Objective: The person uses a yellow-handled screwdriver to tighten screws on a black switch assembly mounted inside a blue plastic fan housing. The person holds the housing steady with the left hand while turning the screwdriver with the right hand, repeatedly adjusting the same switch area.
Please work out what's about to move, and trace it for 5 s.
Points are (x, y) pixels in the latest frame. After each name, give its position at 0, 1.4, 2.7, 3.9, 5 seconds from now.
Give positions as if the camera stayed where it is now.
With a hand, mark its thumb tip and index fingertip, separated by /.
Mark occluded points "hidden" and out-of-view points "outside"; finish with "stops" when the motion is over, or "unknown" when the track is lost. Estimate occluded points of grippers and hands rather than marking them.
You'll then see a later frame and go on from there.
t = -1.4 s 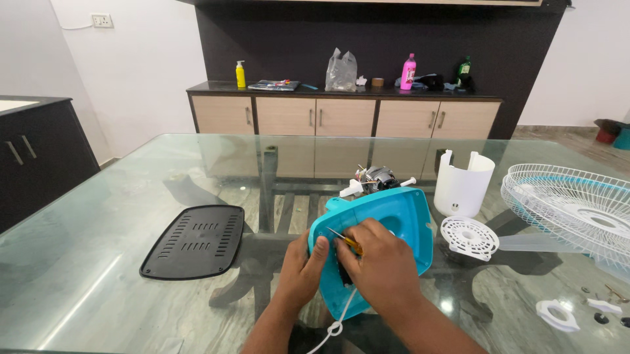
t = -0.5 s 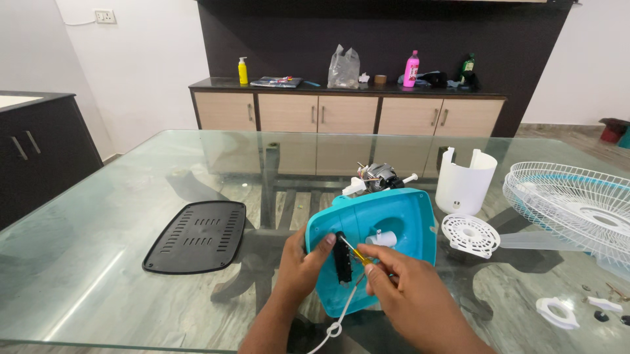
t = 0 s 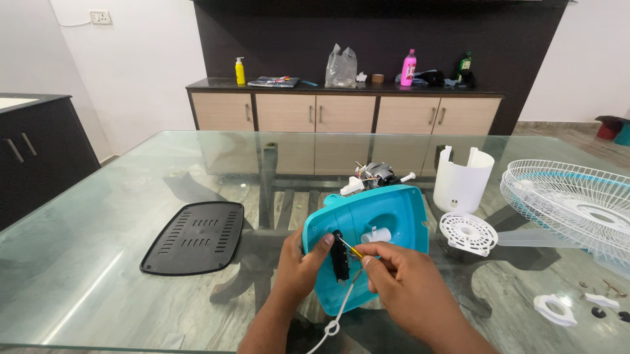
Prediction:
right hand: (362, 260)/(355, 249) (357, 250)/(368, 250) (361, 252)/(376, 255) (357, 259)/(367, 250) (358, 257)/(365, 242)

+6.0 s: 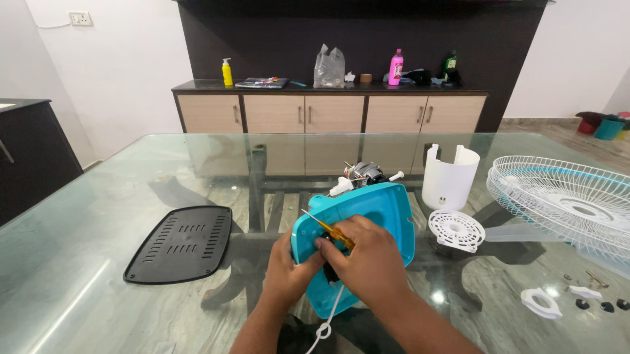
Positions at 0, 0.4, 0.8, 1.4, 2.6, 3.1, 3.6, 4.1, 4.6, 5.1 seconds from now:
yellow-handled screwdriver: (333, 232) (332, 239) (347, 233) (360, 256) (354, 258) (342, 256) (347, 245) (337, 233) (369, 238) (591, 318)
blue plastic fan housing: (352, 244) (354, 247) (353, 246) (354, 246) (353, 247) (353, 247) (355, 247) (352, 246) (352, 244) (331, 242)
small black rubber foot: hidden hidden hidden hidden hidden hidden hidden hidden (350, 246) (557, 315)
left hand: (325, 251)/(320, 236) (327, 253)/(321, 239) (324, 245)/(320, 231) (324, 243)/(319, 226) (325, 245)/(319, 233) (328, 246)/(321, 236) (327, 246)/(321, 234) (326, 246)/(320, 235) (323, 246)/(318, 237) (305, 242)/(298, 235)
right hand: (319, 245)/(326, 227) (324, 246)/(334, 237) (355, 245)/(354, 244) (361, 262)/(363, 255) (352, 266)/(350, 250) (360, 255)/(365, 261) (335, 248)/(334, 228) (328, 241)/(330, 231) (355, 251)/(357, 248) (574, 323)/(562, 310)

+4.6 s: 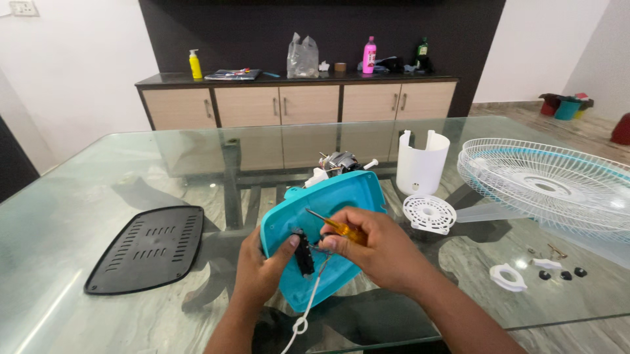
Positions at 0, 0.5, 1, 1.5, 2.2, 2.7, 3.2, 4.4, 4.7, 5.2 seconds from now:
yellow-handled screwdriver: (340, 227) (550, 287) (618, 281) (611, 298) (592, 312) (578, 293) (600, 289) outside (628, 286) (606, 290)
blue plastic fan housing: (325, 235) (305, 234) (284, 220) (283, 226) (289, 229) stops
small black rubber foot: (322, 237) (519, 287) (597, 280) hidden hidden hidden (556, 287) stops
small black rubber foot: (566, 275) (566, 275) (566, 275) (566, 275) (566, 275) (566, 275) (566, 275) (566, 275) (566, 275) (580, 291)
left hand: (295, 239)/(291, 230) (278, 236)/(272, 230) (258, 228)/(247, 216) (259, 228)/(248, 217) (266, 232)/(252, 220) (265, 233)/(251, 222) (264, 236)/(250, 224) (259, 243)/(247, 229) (263, 243)/(252, 232) (266, 240)/(253, 227)
right hand: (326, 242)/(329, 238) (536, 293)/(526, 282) (608, 289)/(607, 285) (606, 300)/(613, 295) (578, 312)/(584, 307) (580, 301)/(575, 285) (584, 290)/(596, 284) (628, 291)/(628, 295) (607, 285)/(608, 282) (591, 295)/(593, 290)

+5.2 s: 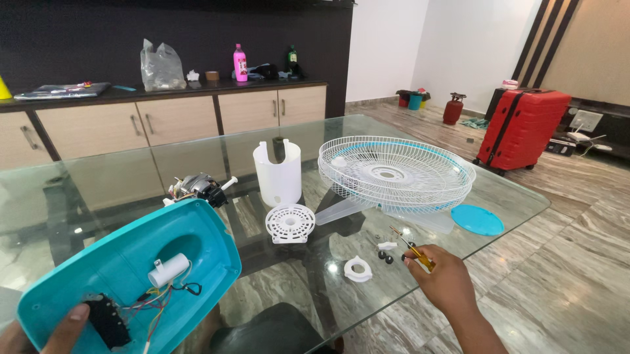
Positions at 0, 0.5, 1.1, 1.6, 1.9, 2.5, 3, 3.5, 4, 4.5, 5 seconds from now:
yellow-handled screwdriver: (416, 253) (411, 248) (408, 247) (438, 231) (427, 232) (427, 230) (444, 231) (458, 233) (457, 230) (395, 255) (127, 268)
blue plastic fan housing: (132, 280) (134, 277) (131, 279) (136, 276) (134, 276) (148, 282) (139, 293) (143, 290) (135, 293) (141, 289) (126, 292)
left hand: (86, 305)/(68, 291) (86, 306)/(68, 291) (89, 304)/(72, 291) (84, 303)/(68, 289) (87, 300)/(70, 285) (90, 309)/(78, 303) (74, 311)/(68, 299) (79, 313)/(65, 291) (72, 313)/(36, 281) (78, 312)/(64, 285) (71, 321)/(12, 276)
right hand: (407, 261)/(410, 255) (405, 260)/(406, 251) (400, 256)/(405, 250) (432, 239)/(430, 233) (419, 240)/(417, 233) (418, 239)/(419, 233) (431, 238)/(433, 239) (434, 227)/(438, 228) (435, 233)/(438, 231) (378, 244)/(381, 237) (103, 271)/(110, 260)

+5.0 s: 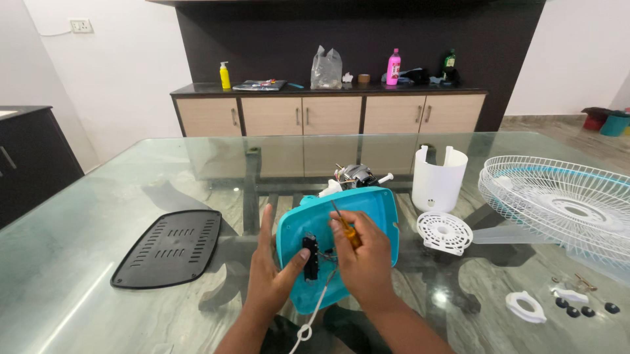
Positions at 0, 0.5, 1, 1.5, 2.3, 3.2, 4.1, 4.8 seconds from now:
yellow-handled screwdriver: (348, 228) (322, 246) (329, 244) (330, 244) (332, 239) (326, 242) (319, 251) (314, 242)
left hand: (306, 253)/(277, 210) (305, 253)/(291, 226) (309, 252)/(295, 236) stops
right hand: (335, 225)/(336, 219) (309, 241)/(307, 233) (309, 240)/(310, 233) stops

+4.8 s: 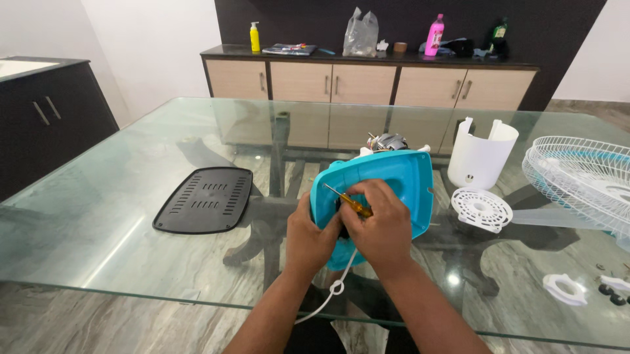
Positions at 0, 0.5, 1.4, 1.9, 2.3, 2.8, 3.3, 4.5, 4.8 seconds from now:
yellow-handled screwdriver: (349, 202) (350, 203) (377, 217) (379, 216) (374, 206) (374, 210) (377, 212) (369, 204) (364, 204)
right hand: (346, 203)/(351, 193) (344, 203)/(350, 192) (378, 228)/(378, 206) (376, 221)/(377, 199) (376, 218)/(371, 193) (373, 217)/(369, 196) (374, 218)/(371, 197) (372, 216)/(373, 202) (361, 214)/(369, 198)

